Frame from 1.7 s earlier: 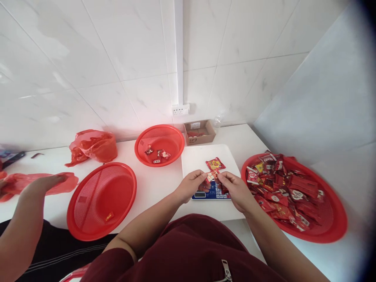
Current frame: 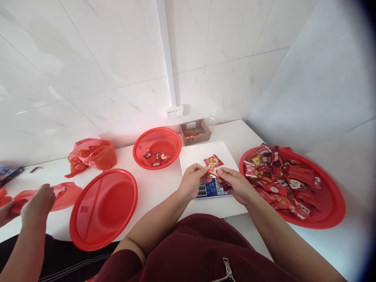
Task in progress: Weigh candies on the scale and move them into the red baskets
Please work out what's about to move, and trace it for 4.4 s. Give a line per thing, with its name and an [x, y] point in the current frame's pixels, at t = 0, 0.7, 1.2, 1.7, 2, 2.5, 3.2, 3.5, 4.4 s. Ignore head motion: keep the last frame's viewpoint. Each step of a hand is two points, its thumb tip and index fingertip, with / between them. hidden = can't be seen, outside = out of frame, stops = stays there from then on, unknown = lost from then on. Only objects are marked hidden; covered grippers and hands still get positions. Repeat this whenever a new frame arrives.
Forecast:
small white and red candy: [212, 171] [210, 175] [195, 165] stops
dark red square candy: hidden hidden hidden hidden hidden [273, 164] [200, 153] stops
small red candy: hidden hidden hidden hidden hidden [281, 164] [227, 157] [225, 155] hidden
dark brown and red candy: hidden hidden hidden hidden hidden [284, 166] [230, 165] stops
dark red candy wrapper: [225, 185] [230, 189] [264, 180] hidden hidden hidden hidden hidden hidden
left hand: [211, 166]/[204, 171] [208, 168]/[202, 174] [208, 171]/[204, 172] [214, 182]/[209, 184] [221, 180]/[215, 181] [226, 185]/[219, 186] [218, 195]/[213, 195] [221, 193]/[215, 194] [227, 194]/[221, 194]
right hand: [216, 170]/[220, 179] [221, 174]/[224, 183] [267, 180]/[264, 176] [257, 175]/[256, 169] [281, 168]/[277, 169] [280, 152]/[278, 153] [229, 157]/[228, 154] [225, 156]/[223, 151] [208, 168]/[207, 156]

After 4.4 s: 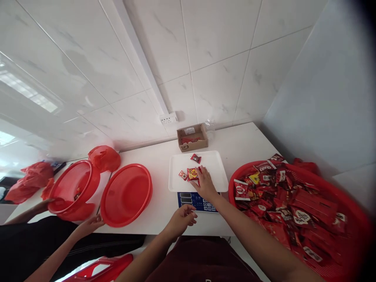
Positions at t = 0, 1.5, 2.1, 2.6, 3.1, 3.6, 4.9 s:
red and yellow candy packet: [193, 173] [193, 173] [190, 173] [194, 168] [139, 165] stops
dark red square candy: [196, 158] [196, 158] [196, 158] [196, 158] [196, 158] [189, 168] hidden
red plastic basket: [126, 195] [140, 168] [136, 174] [132, 168] stops
left hand: [198, 214]/[196, 211] [159, 193]/[158, 180] [147, 200]/[150, 192] [145, 202]/[149, 194] [146, 202]/[151, 194] [146, 203]/[151, 194] [154, 182]/[155, 176]
right hand: [192, 181]/[195, 167] [222, 190]/[223, 181] [189, 181]/[190, 169] [195, 168]/[198, 164] [162, 163]/[166, 154] [182, 176]/[182, 169] [243, 199]/[255, 189]

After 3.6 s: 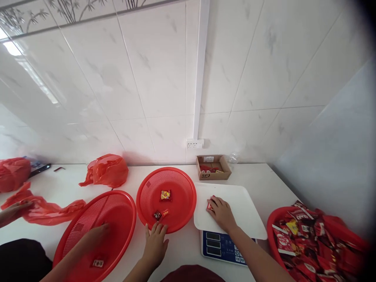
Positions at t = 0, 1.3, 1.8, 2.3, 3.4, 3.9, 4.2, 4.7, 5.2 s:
red square candy packet: hidden hidden hidden hidden hidden [357, 271] [347, 241] [247, 222] [230, 214]
long red candy with white label: hidden hidden hidden hidden hidden hidden [332, 233] [238, 229] [222, 226]
left hand: [163, 240]/[168, 227] [176, 212]/[175, 203] [197, 226]/[198, 218] [210, 234]/[208, 225] [203, 235]/[205, 228] [201, 233]/[204, 226] [204, 235]/[205, 228] [240, 232]/[234, 225] [222, 229]/[221, 227]
right hand: [209, 208]/[207, 200] [285, 252]/[296, 241] [291, 251]/[293, 235] [291, 252]/[288, 231] [303, 263]/[301, 245] [346, 267]/[348, 261] [332, 238]/[335, 231] [243, 220]/[240, 213] [242, 217]/[243, 213]

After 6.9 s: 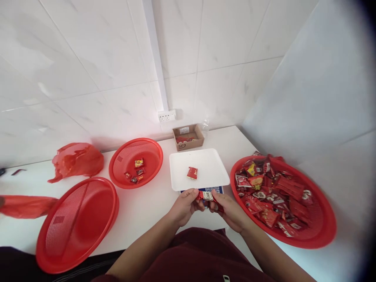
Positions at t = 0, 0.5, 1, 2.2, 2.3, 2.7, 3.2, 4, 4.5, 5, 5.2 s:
long red candy with white label: [206, 195] [204, 198] [203, 195] [201, 195] [201, 195] [201, 195] [199, 186] stops
red candy with round logo: [216, 207] [215, 210] [214, 206] [212, 206] [213, 206] [213, 206] [215, 192] [212, 191] [212, 191] hidden hidden
left hand: [198, 189]/[199, 200] [197, 190]/[196, 202] [197, 189]/[195, 200] [195, 190]/[196, 200] [195, 189]/[195, 200] [195, 189]/[196, 192] [201, 193]/[199, 182] [202, 194]/[199, 187] stops
right hand: [212, 188]/[212, 207] [210, 192]/[212, 209] [209, 189]/[211, 207] [206, 190]/[210, 205] [206, 190]/[210, 206] [206, 189]/[210, 206] [205, 191]/[200, 181] [201, 191]/[199, 189] [200, 191]/[198, 188] [201, 187]/[201, 189] [201, 187]/[201, 189]

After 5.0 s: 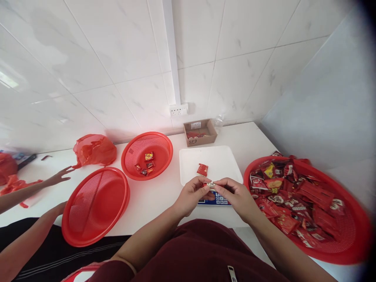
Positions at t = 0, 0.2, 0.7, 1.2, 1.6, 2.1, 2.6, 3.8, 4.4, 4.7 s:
long red candy with white label: [211, 186] [211, 186] [211, 186] [212, 186] [211, 187] [212, 188] [212, 187] [202, 182] [211, 183] [215, 181]
left hand: [211, 187]/[211, 183] [211, 187]/[211, 185] [211, 187]/[211, 185] [210, 187]/[211, 184] [207, 182]/[210, 188] [208, 182]/[207, 189] [206, 181]/[209, 182] [202, 182]/[201, 183] [207, 177]/[205, 185] [205, 174]/[209, 182]
right hand: [214, 186]/[213, 187] [214, 185]/[213, 187] [213, 185]/[213, 187] [214, 184]/[214, 187] [216, 182]/[217, 193] [216, 182]/[219, 196] [217, 181]/[218, 195] [221, 182]/[218, 187] [216, 184]/[210, 190] [215, 182]/[209, 184]

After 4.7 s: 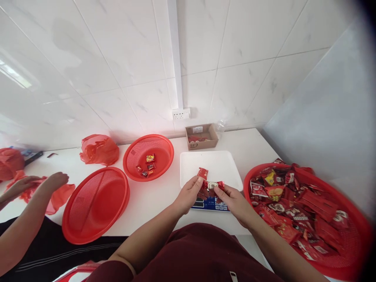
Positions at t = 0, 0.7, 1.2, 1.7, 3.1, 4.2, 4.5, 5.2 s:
long red candy with white label: [213, 185] [211, 186] [193, 173] [181, 167] [179, 171] [194, 170] stops
red candy with round logo: [221, 198] [223, 188] hidden hidden hidden hidden hidden hidden
left hand: [203, 177]/[207, 186] [210, 186]/[208, 189] [190, 174]/[187, 171] [178, 166]/[178, 169] [177, 168]/[179, 167] [196, 185]/[195, 178] [191, 198]/[191, 193] [190, 203]/[192, 198]
right hand: [213, 186]/[207, 188] [209, 183]/[205, 191] [229, 185]/[222, 185] [244, 197]/[244, 194] [248, 200]/[250, 195] [252, 201]/[250, 197] [254, 197]/[256, 193] [254, 197]/[253, 194]

